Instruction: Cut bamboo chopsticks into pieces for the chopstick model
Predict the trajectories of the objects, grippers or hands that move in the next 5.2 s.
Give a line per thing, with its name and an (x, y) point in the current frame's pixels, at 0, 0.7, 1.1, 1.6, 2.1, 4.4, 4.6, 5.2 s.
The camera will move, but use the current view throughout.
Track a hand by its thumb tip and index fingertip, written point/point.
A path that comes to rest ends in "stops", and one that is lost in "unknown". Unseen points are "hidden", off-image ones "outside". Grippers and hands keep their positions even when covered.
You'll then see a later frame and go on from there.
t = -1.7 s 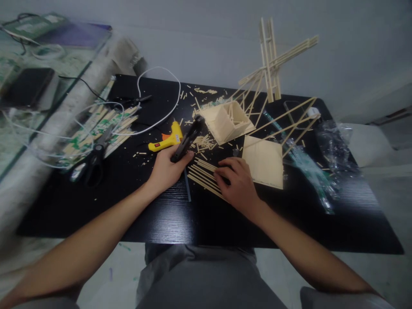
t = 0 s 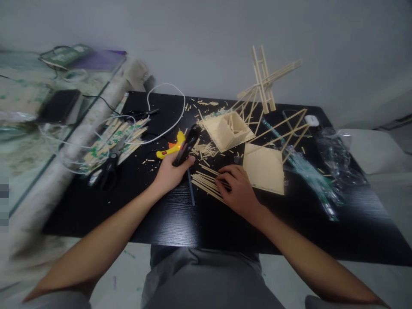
black pruning shears: (187, 146) (98, 134) (106, 134) (102, 137) (69, 129) (76, 126) (163, 179) (155, 184)
bunch of wrapped chopsticks: hidden hidden hidden hidden hidden (175, 156) (213, 182) (266, 186)
left hand: (195, 157)/(189, 163) (107, 149)/(92, 149) (114, 147)/(100, 149) (104, 153)/(86, 151) (80, 147)/(65, 148) (132, 182)/(135, 171) (174, 201)/(172, 188) (156, 192)/(145, 181)
right hand: (218, 179)/(217, 182) (220, 178)/(216, 179) (219, 179)/(215, 179) (220, 179)/(216, 179) (218, 179)/(215, 181) (216, 190)/(210, 172) (225, 183)/(210, 168) (259, 186)/(257, 190)

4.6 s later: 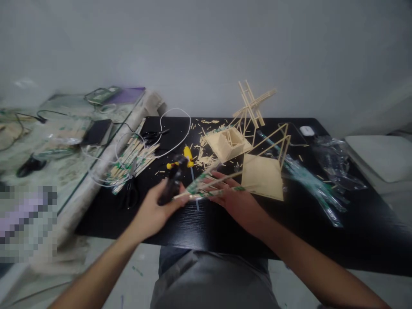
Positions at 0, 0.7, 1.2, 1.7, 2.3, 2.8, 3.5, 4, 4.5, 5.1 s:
black pruning shears: (173, 182) (166, 190) (165, 194) stops
black-handled scissors: (130, 185) (130, 185) (130, 185) (128, 178) (125, 189) (135, 183) (171, 160) (172, 88) (164, 94) (168, 94)
bunch of wrapped chopsticks: (212, 185) (263, 191) (295, 216) (283, 212) stops
wrapped chopstick pair: hidden hidden (260, 203) (277, 174) (247, 161) (232, 201) (250, 202) (253, 200) (248, 196) (248, 197)
left hand: (182, 203)/(180, 193) (167, 199)/(157, 190) (139, 188)/(131, 192) (128, 184)/(118, 191) (125, 200)/(114, 210) unknown
right hand: (222, 185)/(211, 175) (259, 192)/(258, 196) (260, 197)/(256, 189) (267, 169)/(261, 167) (240, 155)/(232, 159) (218, 198)/(220, 201) (215, 203)/(219, 204) (218, 197)/(221, 200) stops

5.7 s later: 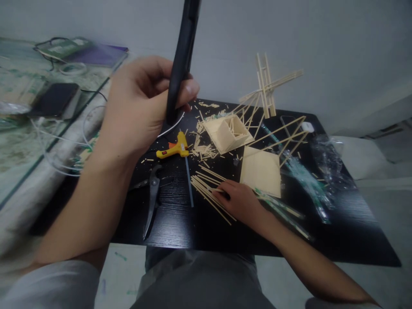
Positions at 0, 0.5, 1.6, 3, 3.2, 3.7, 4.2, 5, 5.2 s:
black-handled scissors: (185, 47) (195, 48) (201, 54) (207, 41) (194, 23) (194, 22) (214, 121) stops
wrapped chopstick pair: (245, 194) (242, 191) (242, 192) (233, 199) (231, 199) stops
left hand: (199, 90)/(194, 85) (203, 92)/(199, 89) (204, 101)/(200, 94) (206, 100)/(200, 91) (198, 92)/(193, 85) (200, 93)/(194, 86) (206, 132)/(198, 131) (210, 131)/(204, 132) (210, 132)/(203, 134)
right hand: (214, 191)/(218, 195) (218, 187)/(221, 191) (219, 188)/(222, 192) (211, 203)/(214, 205) (211, 204)/(213, 205) stops

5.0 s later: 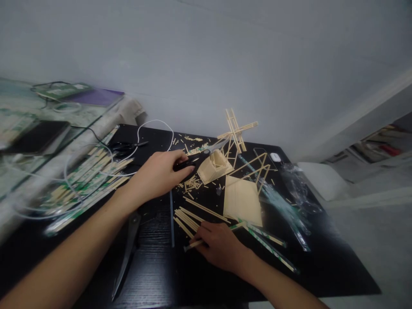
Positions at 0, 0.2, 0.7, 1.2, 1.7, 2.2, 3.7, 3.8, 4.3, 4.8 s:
black-handled scissors: (198, 156) (199, 158) (200, 159) (200, 158) (198, 129) (196, 125) (197, 126) (198, 126) (200, 127) (203, 130)
wrapped chopstick pair: (215, 236) (216, 236) (215, 235) (216, 235) (219, 235) (220, 232) (220, 230) (221, 225) (222, 226) (232, 220)
left hand: (193, 167)/(188, 167) (193, 167)/(187, 168) (194, 169)/(189, 169) (194, 167)/(188, 167) (192, 147)/(190, 151) (190, 144)/(187, 148) (190, 147)/(189, 150) (189, 147)/(189, 150) (189, 148)/(190, 151) (192, 157)/(187, 149)
right hand: (195, 242)/(196, 241) (195, 242)/(197, 241) (196, 241)/(197, 241) (195, 241)/(197, 240) (194, 242)/(198, 242) (198, 234)/(199, 236) (199, 229)/(201, 230) (201, 224)/(202, 218) (198, 226)/(201, 224) (206, 214)/(202, 209)

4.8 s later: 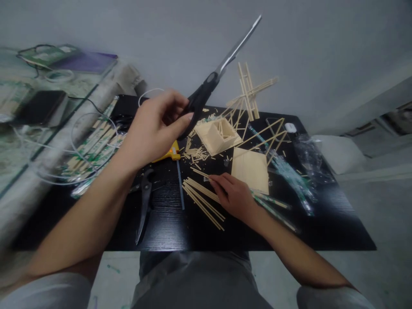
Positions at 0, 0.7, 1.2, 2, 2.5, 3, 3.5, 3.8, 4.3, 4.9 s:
black-handled scissors: (209, 85) (207, 82) (209, 85) (207, 85) (211, 90) (211, 92) (213, 94) (213, 98) (217, 121) (221, 177)
bunch of wrapped chopsticks: (275, 207) (275, 207) (275, 207) (275, 207) (275, 207) (272, 199) (300, 180) (283, 178) (284, 182) (285, 191)
wrapped chopstick pair: (238, 187) (280, 192) hidden hidden hidden hidden hidden hidden hidden hidden
bare bamboo chopstick pair: (207, 175) (207, 175) (207, 175) (215, 178) (273, 186) (269, 195) (299, 175) (280, 176) hidden hidden
left hand: (197, 121)/(191, 112) (195, 118)/(192, 112) (196, 118)/(193, 114) (189, 116)/(191, 113) (193, 118)/(195, 114) (191, 119)/(193, 115) (193, 120)/(194, 115) (195, 122)/(196, 116) (199, 138)/(199, 132) (205, 182)/(204, 178)
right hand: (213, 182)/(208, 178) (257, 184)/(252, 182) (235, 187)/(232, 185) (219, 180)/(219, 183) (275, 195)/(272, 189) (264, 197)/(263, 199) (297, 185)/(298, 181) (279, 182)/(284, 176) (272, 178)/(270, 174) (249, 167)/(242, 169)

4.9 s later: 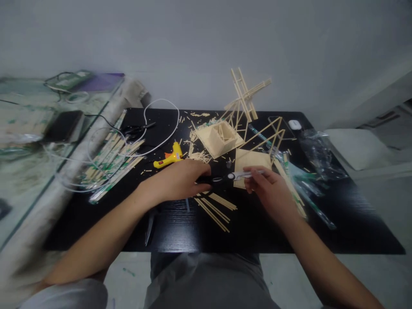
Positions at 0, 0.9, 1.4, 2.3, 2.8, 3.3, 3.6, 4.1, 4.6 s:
black pruning shears: (151, 216) (151, 216) (151, 216) (151, 216) (147, 183) (140, 191) (143, 196) (147, 195) (148, 190)
black-handled scissors: (223, 179) (120, 161) (101, 165) (111, 162) stops
bunch of bare bamboo chopsticks: (216, 208) (216, 208) (211, 204) (205, 192) (205, 189) (205, 190) (205, 191) (214, 194) (214, 194)
translucent glue stick: (187, 203) (187, 203) (187, 203) (187, 203) (185, 187) (174, 182) stops
left hand: (208, 184)/(207, 180) (116, 183)/(115, 174) (98, 174)/(88, 170) (158, 203)/(143, 186) (187, 183)/(176, 188) (176, 174)/(169, 179) (180, 169)/(171, 174) (167, 172)/(161, 177) (153, 181)/(145, 184)
right hand: (249, 168)/(243, 170) (219, 195)/(225, 195) (219, 190)/(223, 191) (210, 200)/(208, 195) (210, 194)/(207, 191) (209, 194)/(207, 191) (207, 195)/(207, 191) (284, 179)/(285, 177) (293, 182)/(292, 181)

